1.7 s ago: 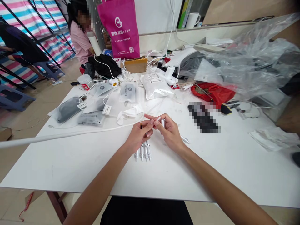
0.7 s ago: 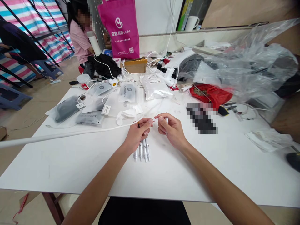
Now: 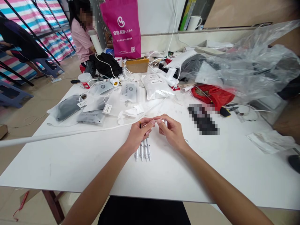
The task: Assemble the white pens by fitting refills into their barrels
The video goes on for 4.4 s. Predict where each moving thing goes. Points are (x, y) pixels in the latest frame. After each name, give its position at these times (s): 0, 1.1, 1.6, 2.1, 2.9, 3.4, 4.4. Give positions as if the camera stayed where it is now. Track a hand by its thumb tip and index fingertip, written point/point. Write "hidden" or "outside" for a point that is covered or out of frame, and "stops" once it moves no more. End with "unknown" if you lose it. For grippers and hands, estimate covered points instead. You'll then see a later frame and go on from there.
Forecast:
white pen (barrel): (165, 123) (175, 116) (171, 113) (157, 117) (163, 121) (161, 121) (164, 119)
left hand: (157, 121)/(156, 123) (156, 121)/(154, 126) (157, 121)/(156, 125) (152, 118)/(153, 121) (152, 116)/(153, 119) stops
right hand: (158, 120)/(153, 119) (175, 105)/(174, 114) (169, 114)/(168, 115) (158, 122)/(155, 118) stops

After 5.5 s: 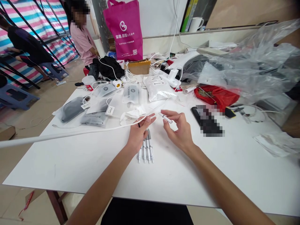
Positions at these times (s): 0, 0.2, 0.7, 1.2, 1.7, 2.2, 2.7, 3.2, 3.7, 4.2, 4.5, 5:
white pen (barrel): (167, 119) (168, 118) (166, 121) (171, 126) (170, 126) (171, 127) (170, 127) (170, 128) (169, 128) (170, 128) (170, 129) (177, 113)
right hand: (164, 121)/(167, 119) (166, 122)/(166, 116) (165, 122)/(161, 118) (164, 124)/(162, 120) (164, 124)/(162, 120) (164, 124)/(161, 120) (164, 124)/(161, 121) (163, 125)/(161, 121) (162, 126)/(160, 122) (163, 125)/(160, 122) (163, 125)/(160, 122) (168, 117)/(171, 116)

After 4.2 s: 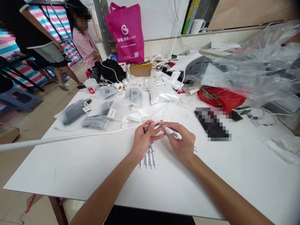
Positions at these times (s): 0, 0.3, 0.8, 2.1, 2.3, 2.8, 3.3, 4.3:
white pen (barrel): (173, 133) (173, 133) (180, 116) (170, 124) (166, 125) (173, 116) (164, 125) (159, 128)
grey pen grip with refill: (144, 131) (144, 131) (144, 130) (144, 131) (143, 130) (154, 143) (151, 143) (150, 131)
left hand: (156, 122)/(155, 126) (157, 123)/(155, 125) (157, 122)/(156, 126) (160, 125)/(157, 127) (158, 124)/(157, 125) (160, 123)/(164, 128) (160, 124)/(167, 135) (156, 131)/(159, 127)
right hand: (165, 129)/(162, 125) (165, 129)/(163, 126) (171, 121)/(174, 119) (162, 125)/(165, 123) (161, 126)/(163, 124) (173, 118)/(171, 115) (167, 126)/(161, 124) (163, 131)/(157, 128)

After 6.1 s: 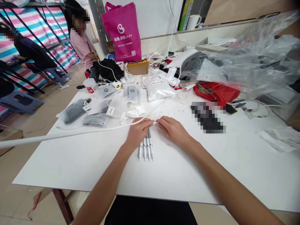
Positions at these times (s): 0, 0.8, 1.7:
left hand: (151, 124)/(156, 123) (148, 120)/(150, 119) (147, 118)/(148, 118)
right hand: (158, 125)/(155, 125) (162, 120)/(158, 119) (161, 121)/(158, 119)

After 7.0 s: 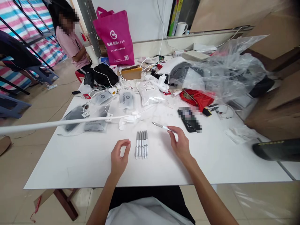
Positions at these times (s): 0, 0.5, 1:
white pen with grey grip: (164, 128) (152, 122) (152, 122)
left hand: (130, 145)/(129, 140) (140, 124)/(140, 122) (138, 124)/(138, 123)
right hand: (169, 133)/(167, 128) (170, 131)/(174, 123) (179, 134)/(188, 127)

